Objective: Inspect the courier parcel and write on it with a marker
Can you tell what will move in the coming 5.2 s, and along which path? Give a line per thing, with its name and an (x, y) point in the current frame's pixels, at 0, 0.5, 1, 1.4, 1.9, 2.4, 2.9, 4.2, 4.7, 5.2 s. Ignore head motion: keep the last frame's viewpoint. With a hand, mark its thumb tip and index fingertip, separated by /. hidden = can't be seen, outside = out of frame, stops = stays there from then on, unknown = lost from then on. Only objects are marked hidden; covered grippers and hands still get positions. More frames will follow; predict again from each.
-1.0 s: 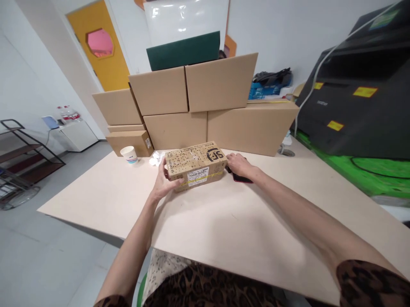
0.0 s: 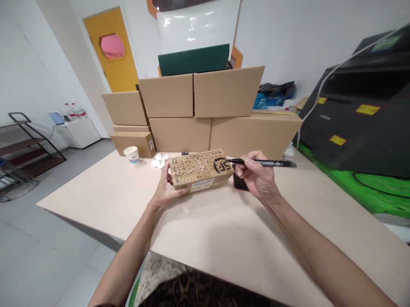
black marker: (260, 163) hidden hidden hidden hidden hidden hidden (265, 186) (280, 188) (280, 188)
right hand: (244, 158)/(247, 160) (233, 169)/(238, 174) (229, 169)/(235, 175) (223, 170)/(230, 176) (221, 169)/(226, 176) (217, 172)/(222, 178) (218, 169)/(222, 175) (266, 181)/(257, 178) (232, 176)/(243, 168) (231, 180)/(253, 166)

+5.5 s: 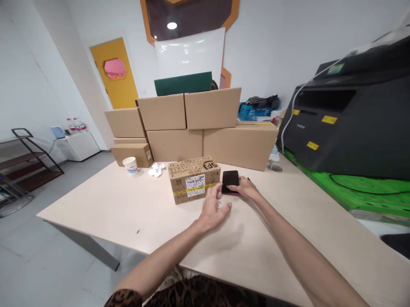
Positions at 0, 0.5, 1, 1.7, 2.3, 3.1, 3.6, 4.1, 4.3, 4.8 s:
black smartphone with red edge: (231, 182) (234, 169) (213, 172) (208, 177) (205, 177) (218, 170) (227, 184) stops
left hand: (230, 204)/(223, 184) (230, 192)/(219, 183) (217, 188)/(217, 184) (218, 189)/(217, 186) (218, 189)/(217, 186) (215, 189)/(218, 182) (217, 189)/(224, 196) (220, 191)/(222, 196) (222, 193)/(224, 198) (226, 196)/(226, 199)
right hand: (227, 187)/(232, 180) (233, 171)/(242, 175) (221, 179)/(218, 172) (215, 180)/(217, 166) (212, 178)/(215, 166) (227, 171)/(231, 167) (227, 176)/(235, 183) (233, 187)/(235, 185) stops

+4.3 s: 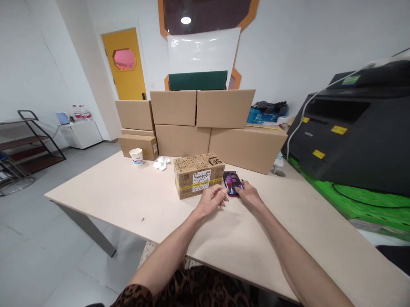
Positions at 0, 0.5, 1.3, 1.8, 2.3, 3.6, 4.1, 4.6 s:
small cardboard parcel with yellow tape: (199, 175) (199, 175) (198, 174) (201, 175) (207, 175) (221, 186) (223, 190) (212, 175)
black smartphone with red edge: (233, 183) (233, 183) (241, 179) stops
left hand: (228, 189)/(228, 194) (232, 193)/(230, 196) (183, 185)/(176, 164) (183, 190)/(171, 167) (176, 187)/(174, 168) unknown

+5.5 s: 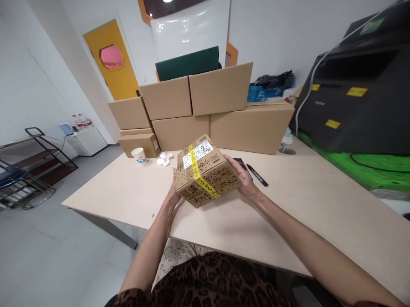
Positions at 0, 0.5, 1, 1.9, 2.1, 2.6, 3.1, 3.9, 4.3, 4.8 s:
small cardboard parcel with yellow tape: (206, 171) (207, 167) (209, 159) (205, 170) (203, 170) (203, 172) (206, 173) (202, 166) (209, 162) (214, 165)
left hand: (174, 165)/(189, 163) (189, 172)/(194, 173) (187, 172)/(190, 176) (189, 173)/(188, 161) (186, 170)/(189, 165) (180, 168)/(184, 170) unknown
right hand: (230, 171)/(223, 155) (224, 173)/(222, 162) (224, 170)/(222, 162) (226, 168)/(223, 163) (227, 167)/(224, 162) (223, 171)/(219, 164) (234, 163)/(221, 159) (231, 167)/(222, 156) (234, 164)/(224, 156) (239, 160)/(226, 156)

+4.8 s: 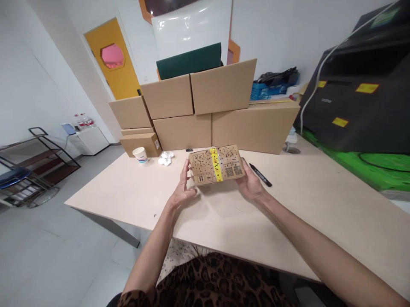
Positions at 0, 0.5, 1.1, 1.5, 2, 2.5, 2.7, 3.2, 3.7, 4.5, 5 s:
black marker: (261, 175) (261, 175) (263, 169) (256, 149) (273, 156) (255, 163) (251, 172) (249, 176) (248, 180) (246, 179) (245, 178)
left hand: (200, 190)/(189, 161) (206, 190)/(191, 156) (205, 184)/(186, 159) (204, 180)/(184, 159) (206, 184)/(186, 157) (208, 185)/(188, 157) stops
right hand: (242, 160)/(228, 155) (240, 160)/(226, 159) (260, 172)/(260, 167) (252, 157)/(252, 147) (271, 147)/(273, 155) (238, 163)/(243, 159) (230, 169)/(230, 169) (226, 171)/(224, 173) (222, 173)/(226, 176) (220, 175)/(227, 179) (219, 175)/(224, 180)

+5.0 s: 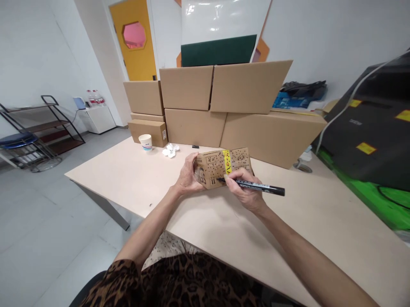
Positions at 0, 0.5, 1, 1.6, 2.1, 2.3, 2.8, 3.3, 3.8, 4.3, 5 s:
black marker: (252, 185) (253, 181) (252, 181) (248, 186) (255, 186) (257, 186) (263, 185) (258, 185) (258, 183) (269, 177) (271, 189)
right hand: (225, 177)/(229, 182) (227, 172)/(229, 178) (227, 173)/(229, 178) (223, 179)/(226, 184) (229, 181)/(233, 188) (231, 180)/(235, 187) (235, 179)/(239, 185) (231, 176)/(236, 182) (231, 174)/(234, 179) (242, 164)/(244, 169) (274, 189)/(266, 187)

